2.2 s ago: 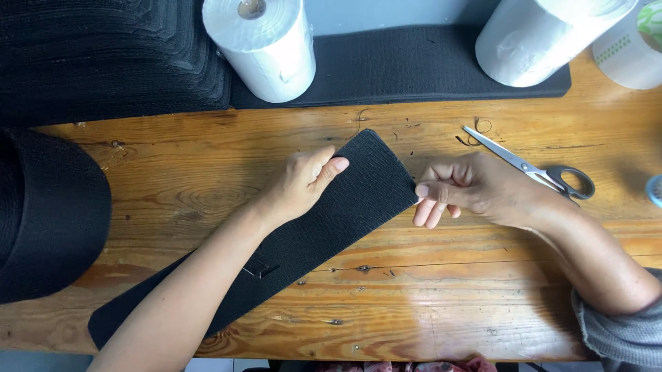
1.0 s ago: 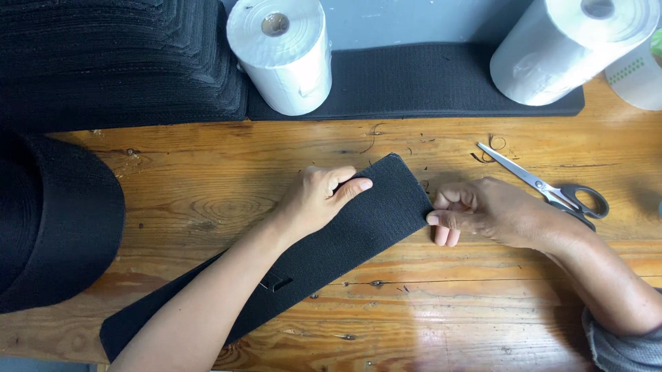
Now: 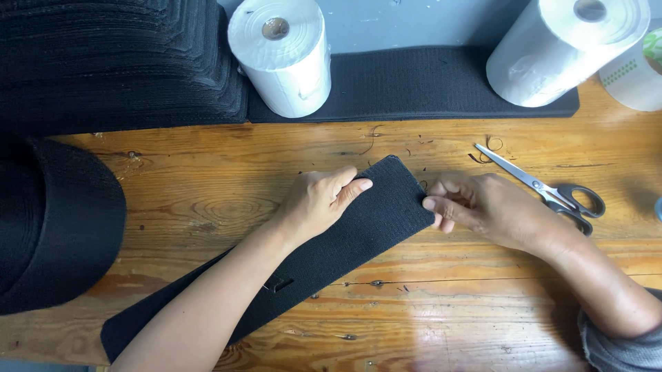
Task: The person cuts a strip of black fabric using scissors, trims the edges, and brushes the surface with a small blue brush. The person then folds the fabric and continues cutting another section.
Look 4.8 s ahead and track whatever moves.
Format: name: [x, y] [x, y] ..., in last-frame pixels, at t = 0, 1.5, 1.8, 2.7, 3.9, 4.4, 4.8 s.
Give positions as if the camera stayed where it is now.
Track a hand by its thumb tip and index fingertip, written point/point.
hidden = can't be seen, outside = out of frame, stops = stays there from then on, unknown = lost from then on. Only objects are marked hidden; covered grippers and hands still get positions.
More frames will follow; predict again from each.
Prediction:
black-handled scissors: [540, 187] [537, 188] [536, 191] [535, 169] [442, 193] [439, 194] [433, 192]
right hand: [428, 204]/[441, 221] [558, 206]/[582, 194] [566, 222]/[581, 196] [563, 204]/[558, 185] [462, 236]/[467, 215] [451, 239]/[467, 218] [446, 238]/[461, 216]

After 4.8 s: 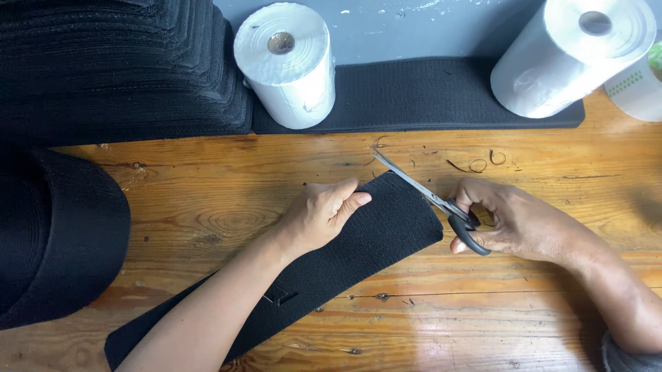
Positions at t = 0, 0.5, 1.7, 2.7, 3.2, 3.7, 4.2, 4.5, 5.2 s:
black fabric strip with logo: [291, 281] [291, 281] [289, 280] [296, 282] [301, 272] [274, 263] [258, 262] stops
black-handled scissors: [439, 203] [518, 183] [559, 183] stops
left hand: [364, 198]/[342, 205] [365, 195]/[341, 206] [369, 195]/[347, 201] [379, 195]/[359, 210] [371, 206]/[356, 182] [292, 184]/[306, 165] [271, 186]/[288, 161] [268, 186]/[281, 185] [270, 188]/[288, 173]
right hand: [452, 248]/[467, 227] [549, 216]/[555, 190] [590, 185]/[596, 177] [415, 217]/[422, 241] [437, 217]/[440, 244] [599, 160]/[595, 149] [627, 176]/[649, 155] [613, 180]/[617, 156] [623, 193]/[629, 169]

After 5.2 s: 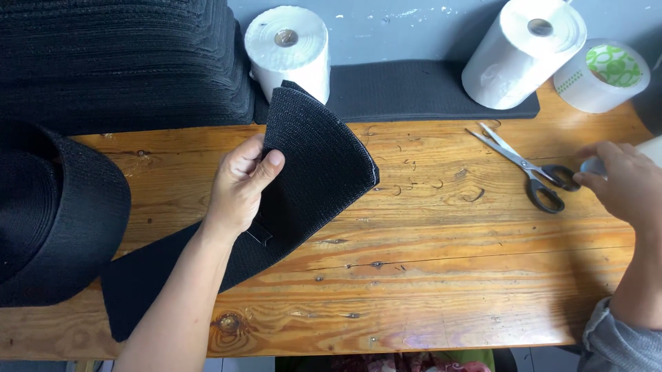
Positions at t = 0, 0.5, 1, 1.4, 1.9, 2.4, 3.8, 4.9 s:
black fabric strip with logo: [267, 225] [267, 225] [269, 225] [267, 226] [265, 225] [262, 218] [252, 222] [253, 228]
black-handled scissors: [526, 166] [512, 163] [595, 166] [583, 167] stops
small blue brush: [610, 174] [585, 188] [624, 163] [552, 172] [512, 125] [458, 54] [361, 129] [514, 127]
left hand: [281, 153]/[294, 145] [278, 152]/[291, 139] [280, 153]/[290, 144] [278, 152]/[291, 143] [274, 152]/[288, 143] [272, 147]/[280, 154] [248, 143]/[258, 119] [255, 146]/[268, 127]
right hand: [578, 176]/[580, 156] [515, 172]/[529, 168] [583, 159]/[597, 156] [524, 175]/[543, 127] [510, 144]/[509, 138] [476, 80]/[472, 54] [392, 141]/[379, 129] [547, 138]/[539, 126]

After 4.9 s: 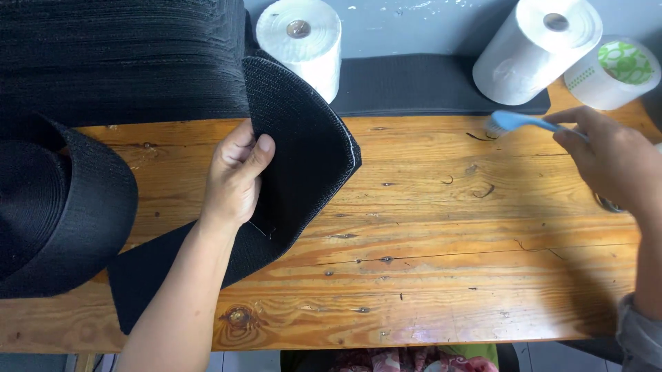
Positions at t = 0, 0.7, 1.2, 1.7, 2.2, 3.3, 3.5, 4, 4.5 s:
black fabric strip with logo: [267, 222] [267, 227] [267, 228] [266, 226] [261, 227] [277, 230] [275, 228] [280, 225] [299, 222]
small blue brush: [533, 122] [548, 180] [534, 198] [410, 159] [394, 215] [519, 263] [551, 271] [557, 175] [460, 151]
left hand: [269, 139]/[281, 120] [268, 141]/[280, 112] [269, 142]/[280, 114] [266, 140]/[278, 114] [263, 142]/[276, 114] [283, 147]/[294, 121] [281, 145]/[292, 121] [306, 151]/[312, 146] [383, 184]/[374, 180]
right hand: [560, 134]/[551, 122] [583, 186]/[564, 178] [569, 214]/[557, 200] [433, 168]/[422, 156] [411, 205]/[397, 215] [555, 276]/[531, 259] [574, 256]/[553, 259] [595, 176]/[576, 173] [482, 157]/[478, 163]

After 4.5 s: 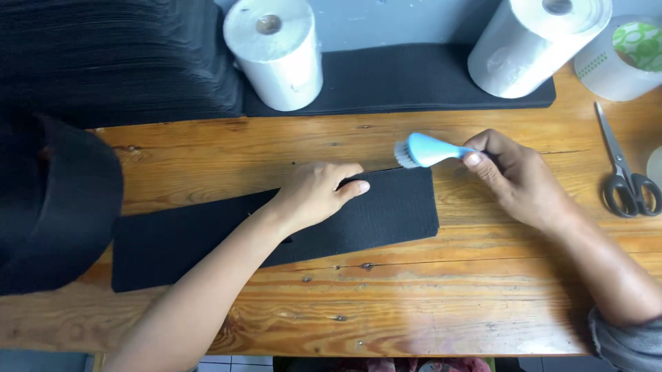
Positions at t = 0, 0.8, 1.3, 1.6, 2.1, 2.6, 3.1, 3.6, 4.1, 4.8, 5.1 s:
black fabric strip with logo: [275, 225] [278, 212] [284, 208] stops
small blue brush: [447, 151] [440, 175] [446, 174] [444, 173] [451, 170] [484, 199] [475, 168] [458, 206] [471, 188] [462, 160] [455, 159]
left hand: [365, 185]/[358, 181] [373, 191]/[377, 168] [376, 200]/[382, 172] [380, 252]/[381, 172] [382, 254]/[386, 167] stops
right hand: [469, 158]/[466, 164] [462, 181]/[454, 169] [463, 180]/[449, 167] [461, 178]/[448, 167] [464, 173]/[450, 163] [486, 201]/[487, 197] [479, 170]/[485, 162] [467, 204]/[461, 204] [478, 190]/[479, 184] [465, 162]/[474, 154] [459, 161]/[472, 154]

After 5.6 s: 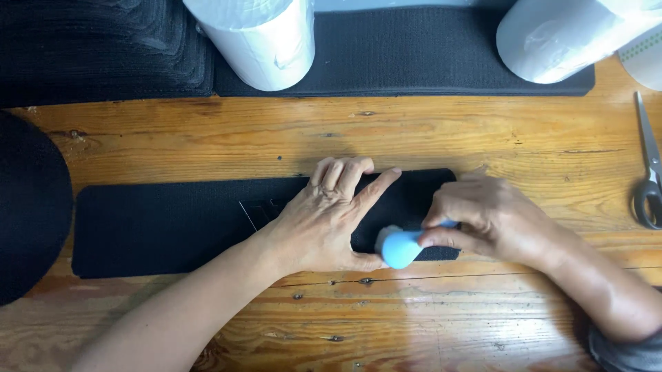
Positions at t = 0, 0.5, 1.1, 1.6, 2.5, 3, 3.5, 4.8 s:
black fabric strip with logo: [267, 221] [267, 221] [267, 221] [267, 221] [283, 202] [284, 209] [281, 213] [298, 308]
plain black fabric strip: hidden hidden hidden hidden hidden hidden [278, 241] [437, 162]
small blue brush: [422, 238] [426, 197] [433, 201] [480, 161] [510, 159] [518, 148] stops
left hand: [384, 265]/[396, 173] [384, 287]/[392, 171] [381, 281]/[390, 177] [390, 256]/[399, 181] [384, 256]/[410, 188] [381, 252]/[413, 188] [362, 193]/[370, 172] [346, 175]/[320, 145]
right hand: [423, 246]/[429, 231] [438, 197]/[447, 185] [458, 205]/[454, 191] [527, 174]/[508, 173] [534, 165]/[519, 145] [477, 187]/[469, 163] [445, 210]/[449, 170] outside

